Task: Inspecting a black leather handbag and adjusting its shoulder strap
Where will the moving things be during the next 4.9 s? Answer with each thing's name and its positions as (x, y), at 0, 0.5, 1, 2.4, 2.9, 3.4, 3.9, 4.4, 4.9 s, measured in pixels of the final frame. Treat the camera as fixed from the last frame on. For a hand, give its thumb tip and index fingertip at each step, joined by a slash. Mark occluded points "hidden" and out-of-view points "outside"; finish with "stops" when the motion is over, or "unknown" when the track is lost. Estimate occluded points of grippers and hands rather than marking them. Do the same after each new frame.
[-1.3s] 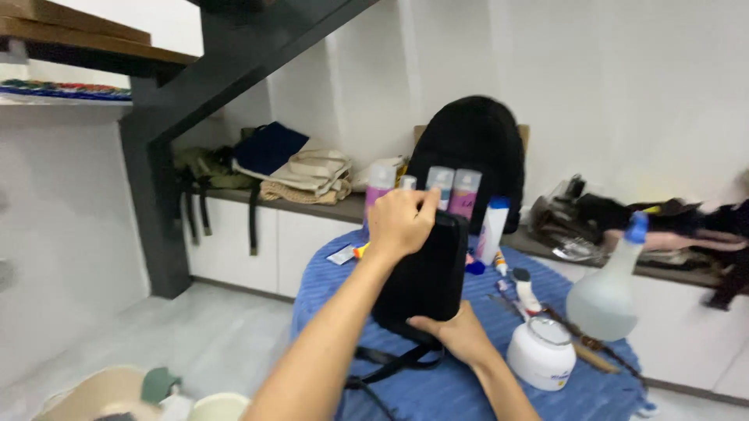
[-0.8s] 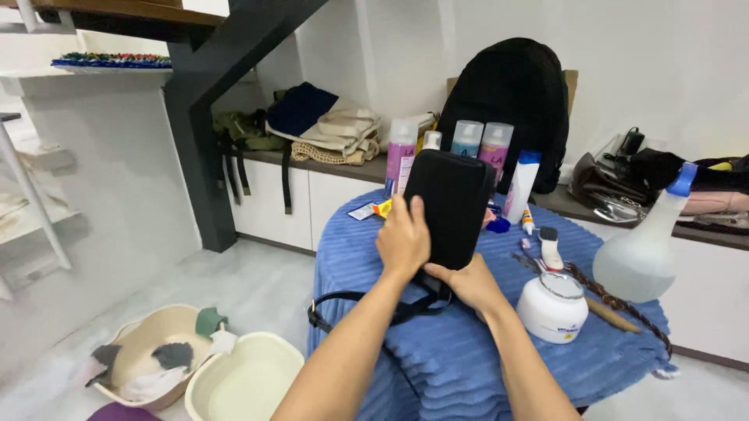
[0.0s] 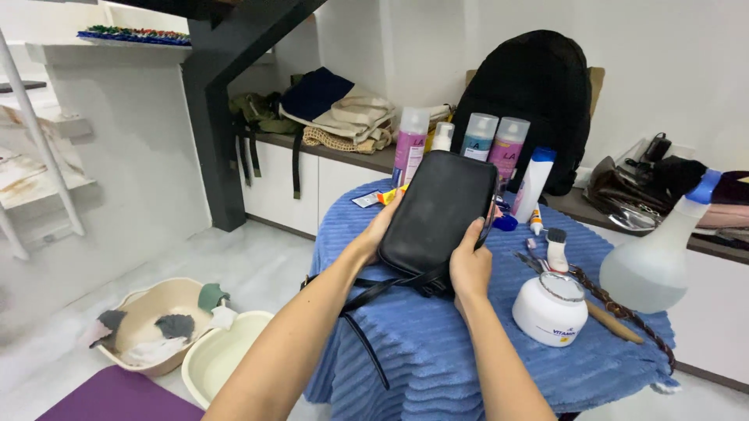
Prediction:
black leather handbag: (439, 216) (434, 227) (418, 239) (392, 247) (388, 244) (401, 249) (406, 248) (406, 246) (392, 250)
left hand: (406, 187)/(424, 203) (392, 204)/(398, 231) (415, 218)/(410, 218) (385, 213)/(388, 229) (385, 210)/(388, 223) (381, 219)/(388, 228) (397, 217)/(400, 222) (396, 231)/(398, 224) (393, 223)/(395, 229)
right hand: (479, 220)/(460, 243) (467, 211)/(447, 226) (423, 232)/(434, 225) (375, 265)/(379, 235) (372, 318)/(369, 271) (337, 367)/(305, 313) (409, 220)/(390, 238) (413, 204)/(396, 212) (368, 269)/(395, 239)

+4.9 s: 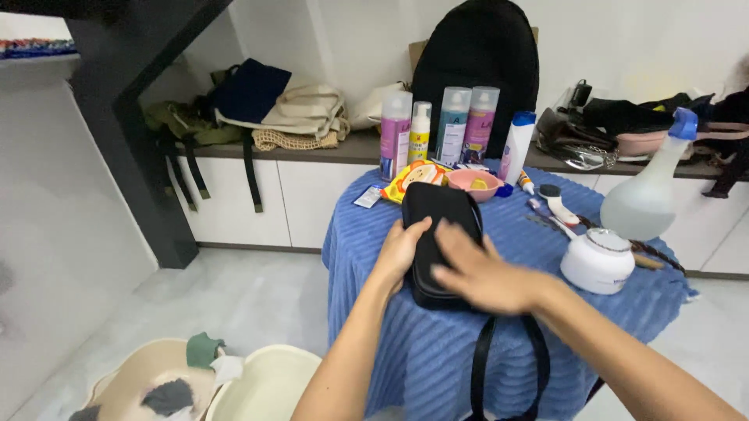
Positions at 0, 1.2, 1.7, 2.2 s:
black leather handbag: (442, 242) (470, 262) outside outside
left hand: (442, 215)/(429, 219) (435, 252)/(425, 228) (673, 401)/(659, 355) outside
right hand: (432, 268)/(437, 229) (523, 358)/(506, 324) unknown

